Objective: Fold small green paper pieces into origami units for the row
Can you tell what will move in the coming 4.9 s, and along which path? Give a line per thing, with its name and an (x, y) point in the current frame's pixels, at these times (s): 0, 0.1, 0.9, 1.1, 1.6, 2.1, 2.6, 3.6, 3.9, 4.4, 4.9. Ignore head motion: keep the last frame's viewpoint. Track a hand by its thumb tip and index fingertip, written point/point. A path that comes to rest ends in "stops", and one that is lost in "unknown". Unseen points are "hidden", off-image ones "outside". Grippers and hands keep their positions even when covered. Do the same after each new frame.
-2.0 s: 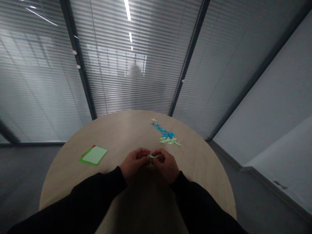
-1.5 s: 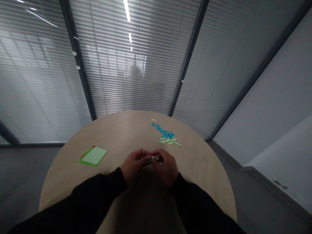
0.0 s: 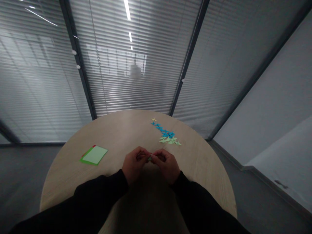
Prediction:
right hand: (151, 156)/(153, 157) (151, 157)/(153, 157) (151, 160)/(152, 155) (153, 157)/(152, 156) (151, 161)/(151, 157) (149, 164)/(148, 159) (148, 165)/(147, 160) (154, 157)/(154, 155) (153, 159)/(155, 157) (152, 157)/(154, 158) (151, 159)/(153, 160)

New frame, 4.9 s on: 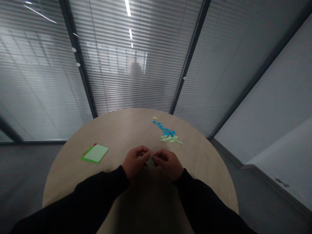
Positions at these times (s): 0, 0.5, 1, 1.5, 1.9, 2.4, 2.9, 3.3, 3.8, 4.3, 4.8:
small light green folded origami paper: (151, 160) (151, 159) (150, 157) (152, 154) (153, 154) (154, 156) (154, 156) (155, 155) (154, 156) (154, 154) (154, 151)
left hand: (153, 152)/(150, 154) (154, 152)/(153, 153) (153, 149)/(152, 152) (155, 155)/(153, 157) (157, 155)/(154, 158) (157, 157)/(155, 161) (156, 156)/(153, 159) (157, 158)/(154, 159) (155, 154)/(153, 158) (155, 156)/(153, 160) (154, 154)/(152, 156)
right hand: (152, 157)/(154, 158) (153, 156)/(155, 158) (152, 156)/(154, 154) (154, 154)/(156, 149) (154, 153)/(156, 153) (155, 154)/(156, 153) (156, 153)/(155, 152) (156, 151)/(156, 155) (155, 151)/(156, 147) (155, 150)/(156, 154) (155, 152)/(156, 154)

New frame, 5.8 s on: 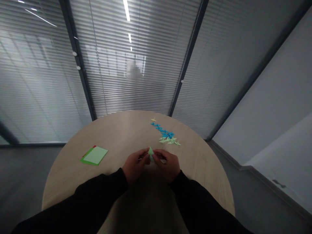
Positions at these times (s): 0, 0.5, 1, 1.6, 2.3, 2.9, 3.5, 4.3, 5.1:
left hand: (151, 155)/(153, 150) (153, 156)/(155, 151) (153, 155)/(153, 150) (153, 152)/(155, 153) (150, 153)/(148, 151) (154, 156)/(152, 155) (153, 153)/(150, 153) (154, 158)/(152, 156) (154, 161)/(152, 157)

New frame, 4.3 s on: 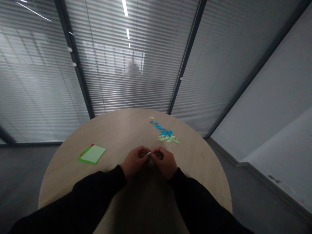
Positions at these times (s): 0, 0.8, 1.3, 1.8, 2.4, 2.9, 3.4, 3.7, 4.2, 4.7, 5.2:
right hand: (151, 155)/(152, 155) (152, 156)/(150, 154) (156, 157)/(151, 157) (156, 161)/(151, 158) (154, 156)/(153, 158) (155, 156)/(155, 155) (155, 154)/(155, 154) (153, 155)/(154, 155) (155, 151)/(155, 155) (154, 155)/(154, 155) (152, 158)/(152, 156)

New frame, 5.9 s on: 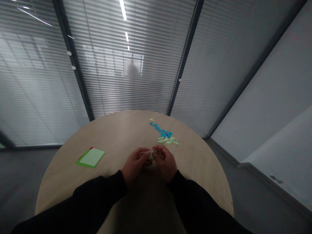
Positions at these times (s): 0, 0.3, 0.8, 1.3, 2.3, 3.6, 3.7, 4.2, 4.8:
right hand: (153, 153)/(153, 149) (153, 154)/(154, 148) (153, 153)/(155, 150) (153, 153)/(155, 150) (153, 152)/(155, 153) (156, 150)/(156, 152) (154, 152)/(154, 154) (151, 153)/(151, 156) (155, 150)/(153, 154)

